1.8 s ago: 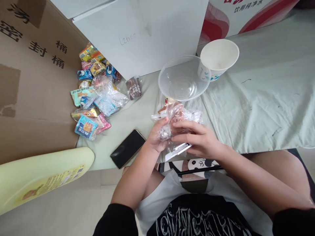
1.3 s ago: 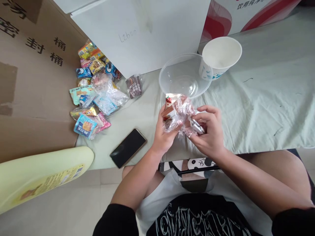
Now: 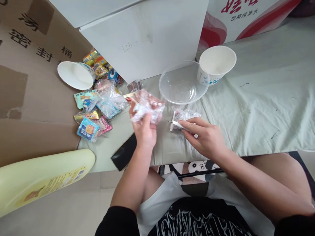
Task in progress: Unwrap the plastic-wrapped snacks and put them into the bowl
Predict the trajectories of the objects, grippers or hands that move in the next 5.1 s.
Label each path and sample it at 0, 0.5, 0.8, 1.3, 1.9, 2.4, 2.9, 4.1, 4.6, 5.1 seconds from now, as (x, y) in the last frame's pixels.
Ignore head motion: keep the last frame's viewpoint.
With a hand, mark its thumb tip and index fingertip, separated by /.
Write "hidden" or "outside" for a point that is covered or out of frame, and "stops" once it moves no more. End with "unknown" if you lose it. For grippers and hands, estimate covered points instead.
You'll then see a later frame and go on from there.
white utility knife: (184, 128) (227, 100) (241, 104) stops
brown snack packet: (148, 108) (165, 109) (161, 110) (181, 124) (183, 136) (167, 118) (167, 113) (198, 120) (199, 120) (195, 120)
red and cream snack packet: (131, 98) (154, 94) (154, 93) (179, 106) hidden hidden hidden (173, 109) (163, 112) (148, 103)
clear plastic wrap sheet: (149, 109) (161, 113) (158, 116) (187, 131) (188, 137) (169, 129) (169, 122) (189, 137) (189, 133) (188, 128)
left hand: (150, 111)/(139, 102) (153, 108)/(161, 101) (147, 109)/(162, 99) (186, 140)/(180, 111) (184, 136)/(195, 125) (163, 112)/(173, 108) (161, 111)/(167, 107) (178, 119)/(175, 119) (161, 116)/(163, 108) (157, 110)/(160, 109)
right hand: (185, 128)/(177, 122) (228, 107)/(222, 99) (236, 112)/(233, 104) (193, 146)/(194, 128) (199, 140)/(202, 130) (193, 122)/(192, 110) (201, 115)/(200, 110) (199, 115)/(195, 108) (194, 120)/(192, 113) (191, 120)/(192, 110)

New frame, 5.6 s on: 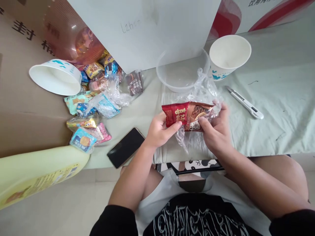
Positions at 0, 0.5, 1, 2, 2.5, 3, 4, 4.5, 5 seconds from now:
brown snack packet: (201, 117) (194, 114) (206, 123) (189, 94) (178, 76) stops
red and cream snack packet: (176, 115) (211, 124) (226, 132) (199, 92) (184, 68) stops
clear plastic wrap sheet: (194, 130) (189, 113) (164, 134) (137, 114) (142, 175) (179, 139) (194, 115) (185, 121) (196, 133)
left hand: (181, 120)/(181, 119) (190, 134)/(196, 124) (146, 118)/(142, 123) (114, 125)/(117, 124) (122, 168)/(138, 161) (137, 106)/(159, 101) (167, 132)/(165, 123) (134, 116)/(145, 122) (140, 123)/(146, 134)
right hand: (200, 117)/(209, 101) (198, 123)/(205, 103) (215, 120)/(195, 112) unknown

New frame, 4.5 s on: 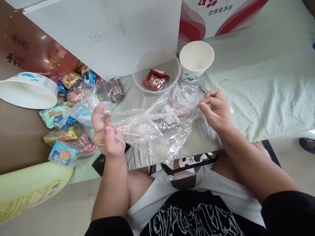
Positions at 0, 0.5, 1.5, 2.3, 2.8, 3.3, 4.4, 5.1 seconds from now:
clear plastic wrap sheet: (160, 125) (168, 135) (167, 128) (163, 154) (151, 153) (165, 173) (181, 200) (188, 183)
left hand: (108, 126)/(120, 130) (111, 133)/(123, 142) (120, 121)/(118, 114) (151, 130)/(150, 129) (151, 129)/(151, 126) (170, 148)/(168, 144) (161, 196)/(153, 178) (174, 199)/(169, 179)
right hand: (198, 103)/(198, 109) (211, 110)/(212, 127) (222, 113)/(215, 129) (188, 130)/(189, 132) (186, 130)/(190, 133) (173, 192)/(172, 159) (191, 209)/(205, 166) (200, 199)/(189, 199)

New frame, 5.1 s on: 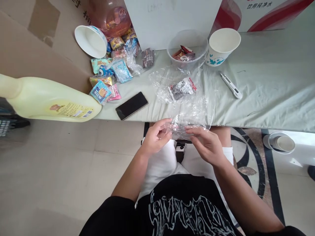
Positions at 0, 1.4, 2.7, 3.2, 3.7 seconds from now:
clear plastic wrap sheet: (185, 125) (192, 141) (181, 133) (211, 31) hidden
left hand: (171, 134)/(172, 120) (186, 141)/(183, 139) (180, 129)/(182, 129) (215, 35)/(203, 40) unknown
right hand: (190, 137)/(182, 134) (193, 141)/(195, 148) (190, 133)/(190, 133) (188, 88)/(185, 88) (191, 89)/(187, 89)

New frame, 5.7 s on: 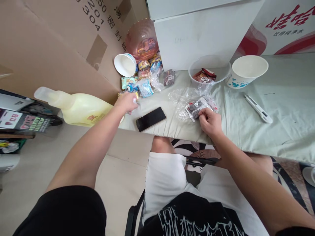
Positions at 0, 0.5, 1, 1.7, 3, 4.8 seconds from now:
white utility knife: (259, 109) (259, 109) (259, 109) (259, 109) (223, 111) hidden
wrapped pink snack packet: (134, 105) (184, 109) (198, 121) (212, 121) (200, 104) (194, 97)
wrapped blue cracker packet: (128, 107) (190, 120) (211, 125) (244, 115) stops
left hand: (139, 107)/(136, 102) (177, 105)/(182, 97) (190, 120)/(188, 117) (213, 125)/(204, 117) (193, 97)/(190, 96) (196, 103)/(188, 95)
right hand: (201, 117)/(199, 117) (197, 118)/(193, 113) (211, 127)/(205, 115) (264, 113)/(273, 103) (222, 116)/(215, 117) unknown

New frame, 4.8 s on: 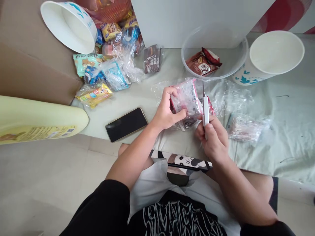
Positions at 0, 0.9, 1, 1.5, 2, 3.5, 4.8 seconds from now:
white utility knife: hidden (200, 113) (223, 107) (283, 114) stops
wrapped pink snack packet: (187, 100) (143, 78) (145, 77) (158, 83) (200, 109) (180, 116) (184, 114)
left hand: (190, 111)/(179, 96) (139, 76)/(136, 83) (140, 77)/(135, 83) (157, 86)/(144, 89) (196, 120)/(183, 98) (159, 86)/(158, 88) (166, 102)/(165, 91)

